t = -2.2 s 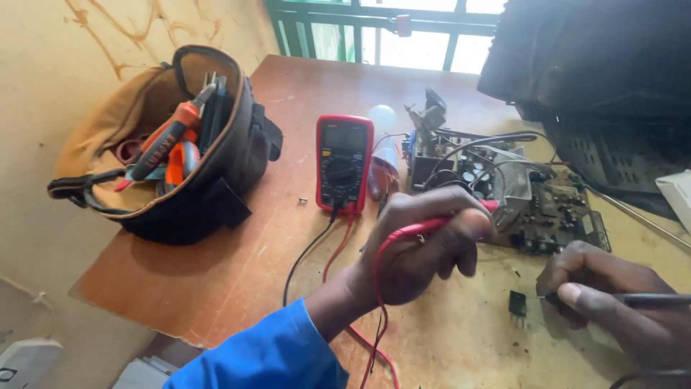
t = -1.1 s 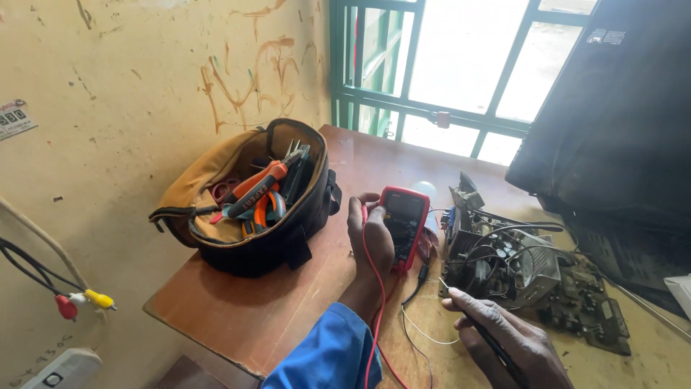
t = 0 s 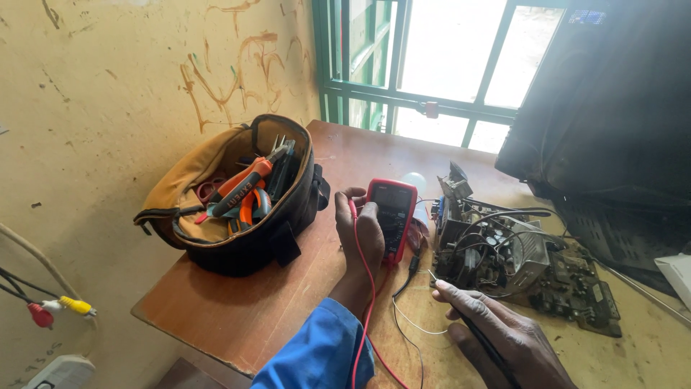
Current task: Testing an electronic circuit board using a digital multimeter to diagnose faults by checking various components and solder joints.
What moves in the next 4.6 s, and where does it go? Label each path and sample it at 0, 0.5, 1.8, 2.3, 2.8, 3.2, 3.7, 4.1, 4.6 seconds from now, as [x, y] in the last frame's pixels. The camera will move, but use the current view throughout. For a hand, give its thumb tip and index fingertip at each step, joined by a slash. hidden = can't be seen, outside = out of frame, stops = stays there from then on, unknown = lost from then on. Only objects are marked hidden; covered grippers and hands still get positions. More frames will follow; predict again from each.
red multimeter probe: [352, 207] [377, 197] [512, 324] [513, 327] stops
black multimeter probe: [478, 332] [542, 324] [599, 364] [603, 367] [600, 374] [602, 372] [606, 364] [603, 362] [600, 362]
left hand: [371, 209]/[368, 195] [380, 197]/[395, 220] [543, 345]/[533, 347] [542, 349]/[531, 350] [538, 350]/[529, 347] [536, 350]/[529, 349] [537, 353]/[525, 347] [544, 348]/[534, 349] [542, 352]/[533, 351]
right hand: [454, 325]/[435, 278] [518, 323]/[502, 293] [565, 361]/[561, 372] [567, 364]/[561, 373] [561, 369]/[563, 384] [559, 367]/outside [570, 357]/[567, 379] [568, 361]/[559, 374] [565, 361]/[558, 372]

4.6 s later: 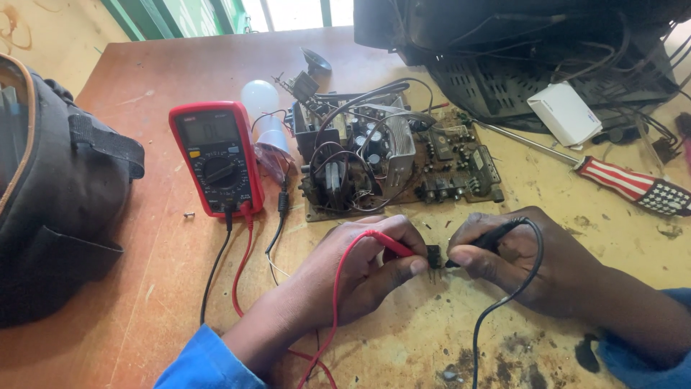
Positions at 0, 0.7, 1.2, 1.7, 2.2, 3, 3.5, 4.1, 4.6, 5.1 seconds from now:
red multimeter probe: [396, 246] [396, 247] [399, 250] [402, 253] [401, 249] [387, 240] [384, 233] stops
black multimeter probe: [487, 240] [487, 238] [488, 240] [487, 242] [490, 237] [492, 238] [499, 226] [497, 226] [493, 228] [468, 251]
left hand: [425, 264]/[419, 262] [426, 266]/[420, 263] [425, 267]/[421, 262] [425, 267]/[419, 265] [426, 265]/[420, 262] [420, 258]/[412, 259] [412, 252]/[410, 258] stops
right hand: [454, 254]/[452, 262] [453, 254]/[454, 264] [456, 255]/[457, 268] [454, 256]/[455, 269] [453, 248]/[457, 270] [454, 255]/[457, 270] [463, 234]/[476, 268] [458, 240]/[469, 268] [458, 235]/[454, 259] [435, 283]/[427, 251]

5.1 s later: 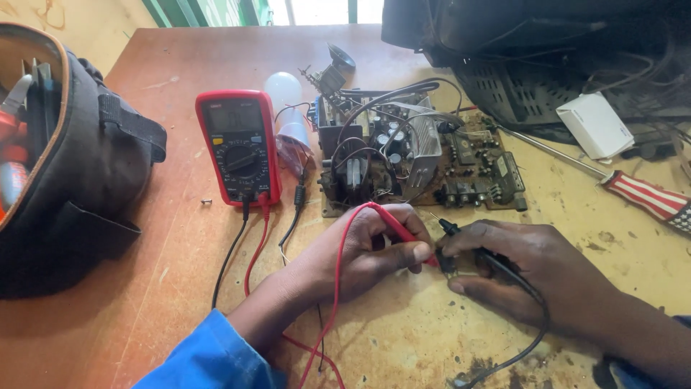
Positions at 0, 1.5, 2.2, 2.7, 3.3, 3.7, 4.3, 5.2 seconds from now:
red multimeter probe: [402, 230] [436, 272] [435, 269] [434, 268] [427, 263] [424, 260] [427, 260] [397, 228]
black multimeter probe: [488, 257] [545, 251] [537, 249] [534, 248] [541, 245] [537, 244] [525, 247] [518, 264]
black three-legged transistor: [446, 263] [482, 274] [479, 274] [477, 270] [476, 262] [478, 260] [476, 262] [469, 253]
left hand: [431, 253]/[427, 258] [473, 285]/[467, 311] [472, 289]/[460, 311] [470, 286]/[462, 313] [471, 286]/[463, 301] [472, 290]/[460, 303] [467, 290]/[453, 303] [447, 243]/[443, 260]
right hand: [451, 288]/[444, 255] [503, 266]/[503, 251] [496, 262]/[488, 255] [494, 260]/[486, 249] [493, 257]/[493, 245] [491, 258]/[495, 243] [485, 256]/[471, 246] [470, 266]/[455, 249]

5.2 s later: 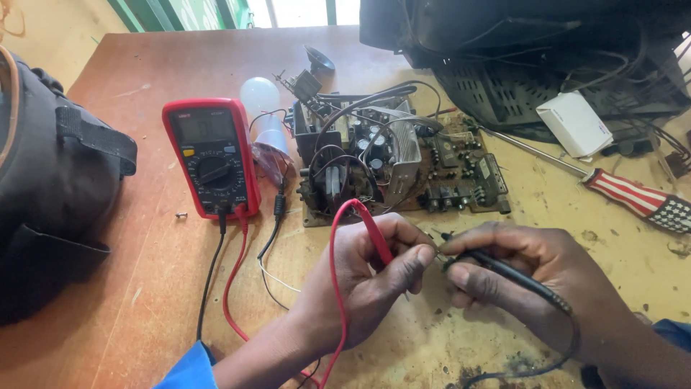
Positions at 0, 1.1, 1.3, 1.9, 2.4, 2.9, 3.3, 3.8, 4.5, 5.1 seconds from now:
red multimeter probe: [377, 238] [391, 271] [393, 278] [391, 300] [370, 252] [368, 250] [367, 245] [387, 271] [402, 295] [394, 283]
black multimeter probe: [502, 269] [498, 278] [500, 281] [500, 282] [503, 280] [513, 275] [518, 264] [514, 252] [502, 257] [502, 255]
black three-legged transistor: [450, 263] [444, 268] [445, 270] [447, 271] [445, 270] [442, 273] [452, 264] [460, 259] [461, 272] [463, 271]
left hand: [429, 252]/[426, 269] [432, 273]/[429, 270] [433, 269]/[431, 266] [433, 269]/[438, 268] [434, 253]/[423, 274] [429, 255]/[422, 282] [429, 250]/[415, 273] [455, 277]/[437, 280] [462, 301]/[446, 299] [463, 290]/[443, 300]
right hand: [454, 273]/[439, 255] [446, 279]/[440, 275] [446, 279]/[441, 277] [449, 282]/[441, 274] [451, 282]/[440, 270] [454, 279]/[438, 269] [463, 263]/[452, 241] [467, 251]/[471, 230] [464, 257]/[458, 242] [458, 253]/[450, 239]

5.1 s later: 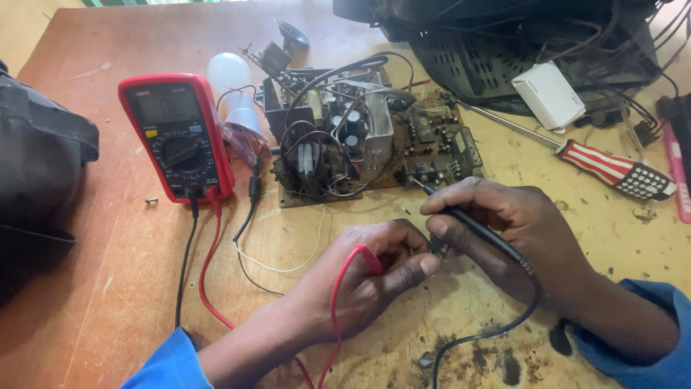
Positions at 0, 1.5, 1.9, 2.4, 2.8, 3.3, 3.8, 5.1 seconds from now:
red multimeter probe: [370, 259] [366, 271] [365, 264] [376, 237] [377, 243] [381, 241] [390, 249] [390, 244]
black multimeter probe: [475, 227] [471, 231] [459, 236] [502, 215] [488, 230] [487, 227] [486, 231] [479, 229]
left hand: [437, 263]/[419, 273] [438, 275]/[418, 274] [411, 262]/[411, 241] [415, 258]/[418, 245] [419, 267]/[414, 261] [420, 265]/[414, 260] [422, 266]/[416, 261] [421, 264]/[413, 254]
right hand: [433, 227]/[426, 213] [433, 225]/[419, 214] [420, 243]/[413, 221] [458, 220]/[443, 197] [449, 254]/[448, 264] [446, 252]/[449, 262] [442, 253]/[441, 259] [433, 252]/[436, 266]

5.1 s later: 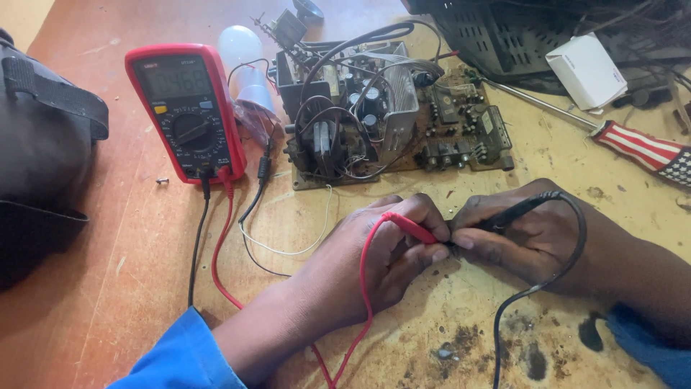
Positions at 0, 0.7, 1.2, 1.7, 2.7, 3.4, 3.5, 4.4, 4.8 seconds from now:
black multimeter probe: [510, 214] [515, 201] [512, 205] [506, 206] [506, 202] [508, 207] [509, 207] [503, 204] [503, 197]
left hand: [446, 250]/[437, 239] [447, 251]/[439, 241] [446, 250]/[439, 237] [452, 247]/[446, 237] [455, 245]/[453, 241] stops

